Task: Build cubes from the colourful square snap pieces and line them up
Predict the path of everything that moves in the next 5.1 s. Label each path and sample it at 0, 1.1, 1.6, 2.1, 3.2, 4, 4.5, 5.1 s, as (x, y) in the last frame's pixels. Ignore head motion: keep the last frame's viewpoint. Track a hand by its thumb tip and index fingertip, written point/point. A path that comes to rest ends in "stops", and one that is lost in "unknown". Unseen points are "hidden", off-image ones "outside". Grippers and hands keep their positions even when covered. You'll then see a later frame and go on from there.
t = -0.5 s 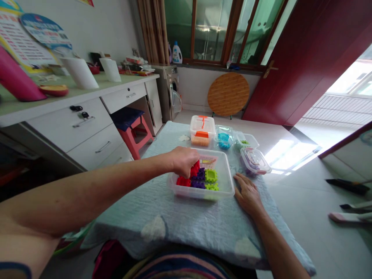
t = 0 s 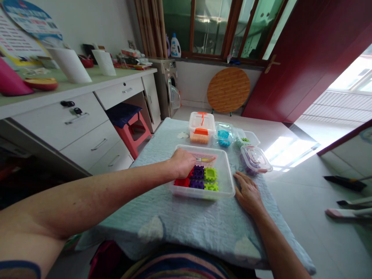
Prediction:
stack of red snap pieces: (191, 172) (189, 176) (190, 171) (184, 181) (183, 179) (182, 161) stops
left hand: (186, 171)/(188, 169) (181, 183)/(185, 177) (184, 170)/(188, 165) (195, 177)/(200, 178) (195, 172)/(197, 175) (183, 158)/(195, 162) unknown

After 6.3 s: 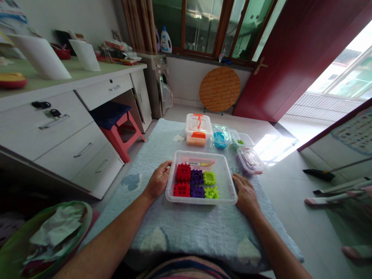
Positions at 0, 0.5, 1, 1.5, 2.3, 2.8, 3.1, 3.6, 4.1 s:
clear open plastic tub: (202, 177) (201, 178) (202, 177) (198, 170) (197, 170) (180, 166) (173, 167) stops
stack of red snap pieces: (183, 173) (183, 174) (183, 173) (189, 164) (190, 160) (182, 157) (179, 158) (184, 159) (186, 161)
bunch of purple snap pieces: (197, 184) (197, 184) (198, 183) (197, 175) (194, 174) (174, 169) (168, 169) (174, 166) (174, 168)
bunch of lime green snap pieces: (210, 185) (210, 185) (211, 184) (209, 182) (203, 184) (170, 182) (166, 180) (169, 175) (163, 174)
left hand: (174, 168)/(178, 163) (174, 200)/(178, 162) (177, 205)/(179, 162) (175, 179)/(178, 168) (171, 171)/(173, 172) (156, 159)/(164, 153) (149, 159)/(160, 153) (148, 168)/(145, 155) (184, 190)/(147, 166)
right hand: (231, 186)/(230, 177) (232, 186)/(229, 177) (231, 186)/(229, 177) (231, 186)/(230, 177) (212, 184)/(213, 176) (184, 200)/(183, 186) (200, 186)/(193, 181) (195, 184)/(200, 173) (193, 185)/(196, 175)

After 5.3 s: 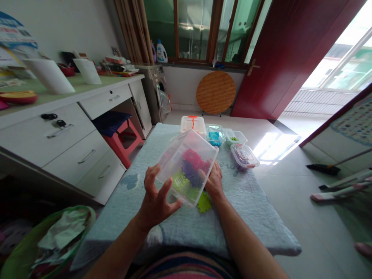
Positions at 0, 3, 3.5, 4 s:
clear open plastic tub: (186, 167) (161, 119) stops
stack of red snap pieces: (195, 160) (197, 172) stops
bunch of purple snap pieces: (192, 174) (186, 178) stops
right hand: (200, 170)/(206, 160) (206, 173)/(205, 166) (206, 173)/(205, 166) (202, 174)/(200, 167)

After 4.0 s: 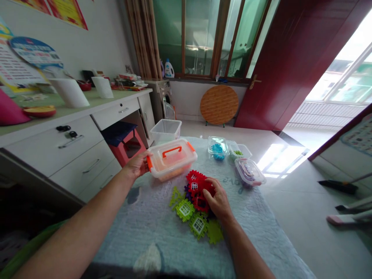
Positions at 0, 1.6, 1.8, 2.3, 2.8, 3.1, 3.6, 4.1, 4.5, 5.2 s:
clear box with orange latches: hidden (170, 171) (169, 171) (168, 170) (168, 169) (163, 167) (162, 166) (164, 165) (167, 167) (170, 166)
clear lid with orange handle: hidden (170, 161) (169, 161) (186, 153) (220, 184) (203, 193) (217, 180) (217, 177) (217, 178) (213, 175)
bunch of yellow and orange snap pieces: hidden hidden hidden (164, 170) (168, 170) (163, 170) (161, 168) (160, 165) (162, 164) (163, 162)
right hand: (205, 190)/(203, 182) (196, 154)/(195, 155) (182, 153)/(180, 150) (197, 152)/(195, 153) (229, 182)/(226, 184) (215, 189)/(212, 194) (227, 179)/(224, 181) (225, 176)/(223, 177) (225, 181)/(222, 177) (218, 181)/(215, 175)

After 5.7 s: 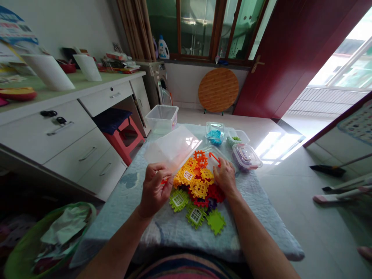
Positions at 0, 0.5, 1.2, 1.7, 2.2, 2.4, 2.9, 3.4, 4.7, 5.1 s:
clear box with orange latches: (173, 150) (154, 146) (159, 156) (172, 160) (175, 164) (175, 164) (179, 163) (178, 161) hidden (187, 126)
clear lid with orange handle: (213, 160) (213, 155) (215, 151) (219, 135) (175, 151) (176, 151) (179, 151) (179, 151) hidden (187, 118)
left hand: (171, 177)/(172, 176) (140, 158)/(127, 160) (130, 155)/(127, 156) (144, 150)/(144, 150) (147, 156)/(148, 149) (148, 156)/(149, 150) (155, 156)/(156, 150) unknown
right hand: (216, 167)/(216, 159) (220, 162)/(217, 164) (224, 159)/(223, 160) (229, 139)/(227, 139) (189, 142)/(184, 144) (189, 143)/(184, 147) (211, 143)/(213, 134) (204, 158)/(207, 144) (219, 166)/(217, 163) (219, 167)/(216, 164)

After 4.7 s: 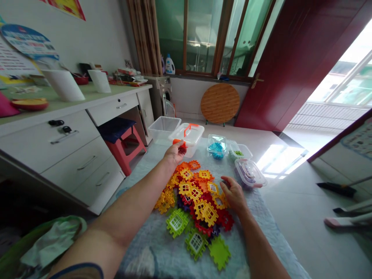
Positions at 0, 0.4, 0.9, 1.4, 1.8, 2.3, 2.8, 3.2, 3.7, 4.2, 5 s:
clear clamshell container: (217, 147) (217, 147) (217, 147) (218, 146) (213, 150) (213, 164) (215, 166) (205, 166) (226, 161) (207, 167) (214, 173)
bunch of blue snap pieces: (216, 150) (216, 150) (216, 150) (218, 149) (212, 153) (210, 167) (218, 168) (203, 173) (192, 188) stops
right hand: (221, 183)/(219, 179) (221, 184)/(219, 180) (221, 184)/(218, 181) (220, 185)/(218, 181) (221, 183)/(218, 179) (221, 175)/(219, 175) (222, 176)/(225, 180) (215, 183)/(215, 191) (228, 179)/(230, 183) (220, 181)/(220, 184) (223, 181)/(224, 187)

